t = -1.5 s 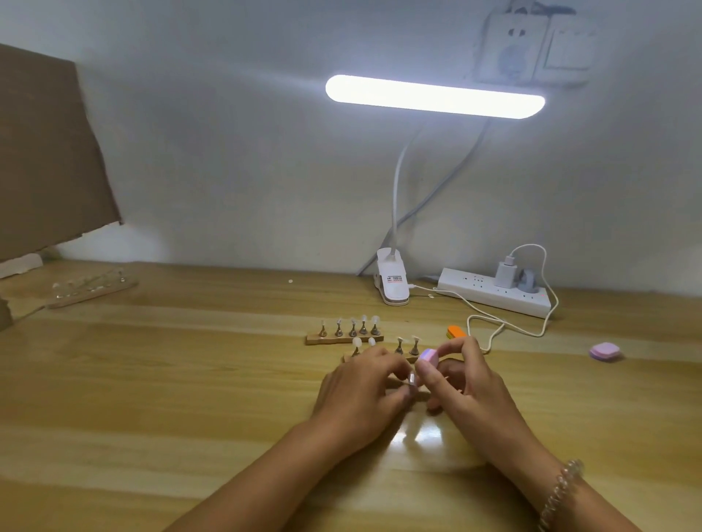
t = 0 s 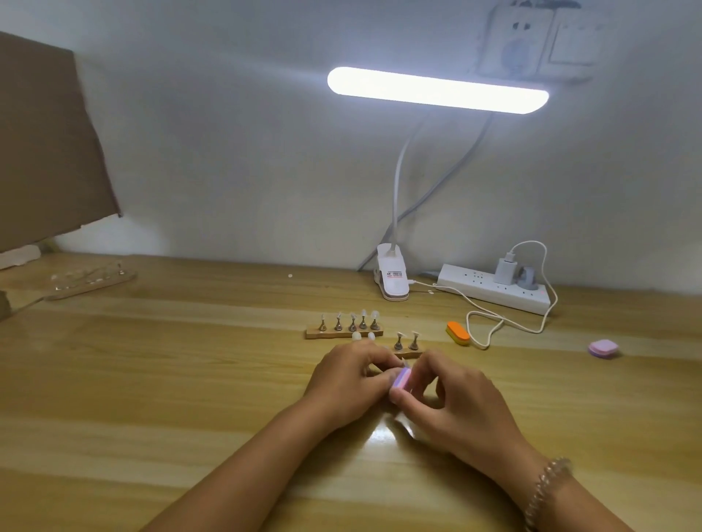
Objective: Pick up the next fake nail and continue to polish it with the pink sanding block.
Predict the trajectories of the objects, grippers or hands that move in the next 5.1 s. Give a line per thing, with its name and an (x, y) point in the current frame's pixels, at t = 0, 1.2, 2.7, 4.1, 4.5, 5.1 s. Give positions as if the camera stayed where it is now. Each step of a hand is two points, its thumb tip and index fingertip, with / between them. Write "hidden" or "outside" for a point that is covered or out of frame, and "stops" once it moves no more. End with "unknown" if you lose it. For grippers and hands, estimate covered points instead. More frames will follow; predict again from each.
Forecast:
pink sanding block: (401, 380) (406, 374) (423, 359) (406, 370) (413, 364) (400, 381)
right hand: (390, 395)/(416, 390) (395, 397)/(410, 376) (410, 370)/(431, 359) (394, 384)/(418, 369) (400, 374)/(423, 370) (390, 392)/(415, 377)

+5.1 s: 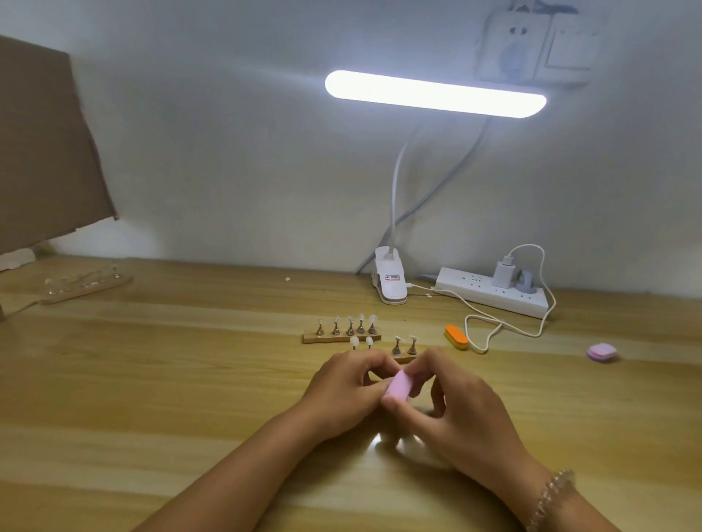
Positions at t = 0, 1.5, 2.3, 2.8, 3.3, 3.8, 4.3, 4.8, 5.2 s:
pink sanding block: (398, 386) (414, 364) (413, 366) (414, 366) (449, 347) (416, 365) (421, 368) (432, 358) (400, 381)
left hand: (398, 385)/(408, 384) (397, 372)/(406, 381) (397, 372)/(407, 380) (398, 374)/(408, 379) (398, 369)/(407, 377) (397, 374)/(407, 379) stops
right hand: (388, 397)/(413, 382) (401, 379)/(419, 367) (399, 378)/(422, 369) (402, 373)/(423, 371) (432, 353)/(452, 345) (398, 378)/(422, 369) (400, 378)/(428, 369) (416, 366)/(441, 359) (388, 398)/(416, 377)

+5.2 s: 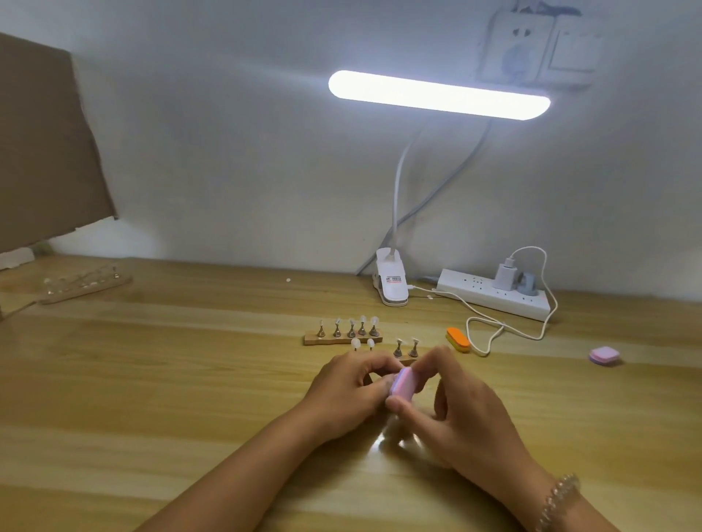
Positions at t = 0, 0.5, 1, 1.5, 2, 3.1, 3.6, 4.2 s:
pink sanding block: (403, 384) (408, 380) (416, 372) (417, 372) (416, 372) (402, 381) (412, 370) (417, 370)
right hand: (390, 401)/(419, 380) (391, 399)/(424, 379) (398, 389)/(430, 373) (398, 392)/(430, 373) (398, 390)/(430, 374) (392, 395)/(418, 377) (396, 384)/(424, 370) (396, 386)/(426, 372)

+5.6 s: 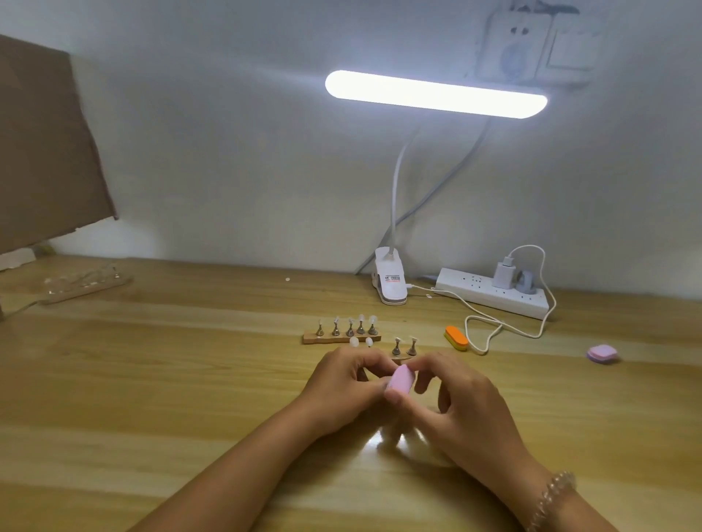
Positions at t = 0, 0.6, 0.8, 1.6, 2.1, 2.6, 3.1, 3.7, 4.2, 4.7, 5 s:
pink sanding block: (400, 381) (400, 380) (405, 373) (399, 383) (404, 377) (402, 373) (409, 368) (405, 372) (421, 360) (409, 368) (407, 372)
left hand: (400, 383)/(407, 381) (388, 370)/(404, 372) (391, 371)/(405, 374) (394, 367)/(405, 382) (391, 367)/(402, 382) (391, 369)/(405, 379) (398, 369)/(409, 380) (396, 367)/(409, 376) (392, 367)/(403, 372) (405, 380)/(408, 381) (399, 379)/(405, 379)
right hand: (391, 392)/(407, 381) (390, 395)/(404, 376) (392, 392)/(413, 375) (389, 402)/(413, 383) (393, 394)/(417, 381) (392, 388)/(403, 371) (393, 383)/(417, 376) (395, 385)/(421, 379) (409, 369)/(428, 372) (395, 381)/(421, 378) (395, 383)/(418, 379)

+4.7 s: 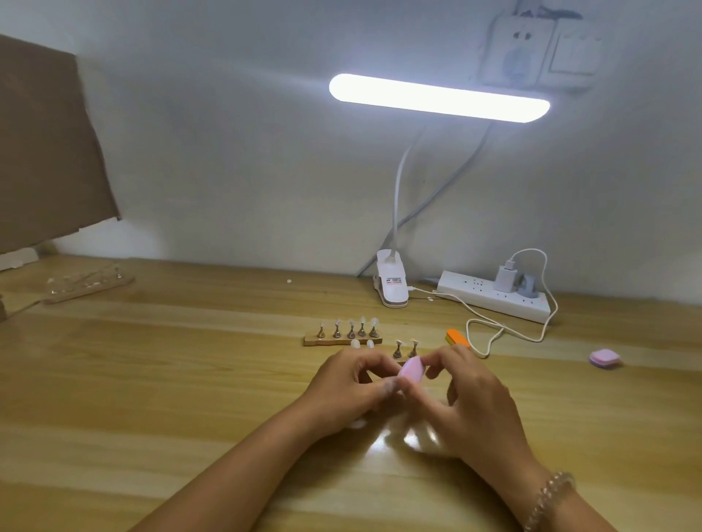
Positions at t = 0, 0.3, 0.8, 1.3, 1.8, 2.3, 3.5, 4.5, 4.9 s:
left hand: (406, 383)/(409, 384) (400, 382)/(406, 382) (393, 371)/(404, 381) (394, 370)/(407, 380) (403, 380)/(406, 380) (405, 382)/(407, 383) (396, 370)/(408, 380) (398, 376)/(407, 381) (405, 386)/(408, 385)
right hand: (397, 383)/(422, 381) (397, 386)/(419, 382) (396, 387)/(425, 377) (400, 384)/(423, 376) (410, 375)/(432, 381) (411, 375)/(426, 379) (397, 382)/(417, 381) (397, 383)/(420, 380) (404, 376)/(420, 376)

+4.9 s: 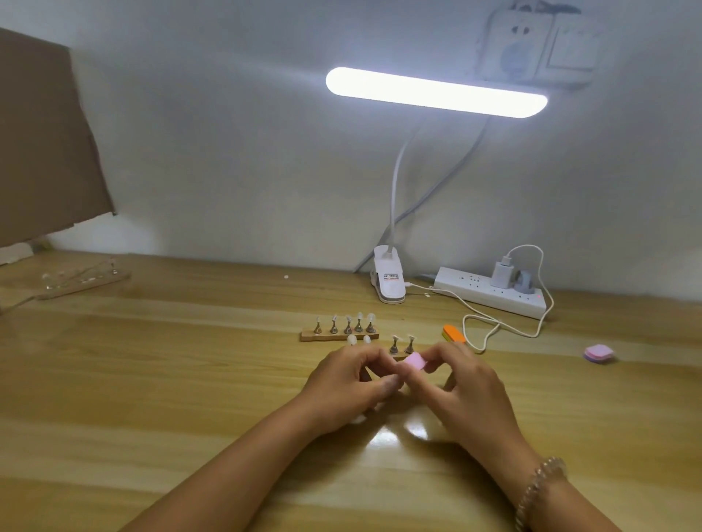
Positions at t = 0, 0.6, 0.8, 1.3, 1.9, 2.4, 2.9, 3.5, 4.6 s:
left hand: (402, 381)/(404, 380) (403, 380)/(405, 381) (402, 375)/(407, 374) (390, 361)/(403, 373) (393, 366)/(405, 375) (397, 367)/(408, 379) (392, 361)/(405, 375) (400, 375)/(403, 377) (397, 371)/(405, 369)
right hand: (400, 371)/(416, 371) (402, 372)/(434, 377) (412, 367)/(427, 368) (405, 371)/(418, 363) (395, 377)/(413, 370) (391, 380)/(415, 375) (394, 380)/(418, 374) (392, 380)/(411, 376) (398, 375)/(427, 375)

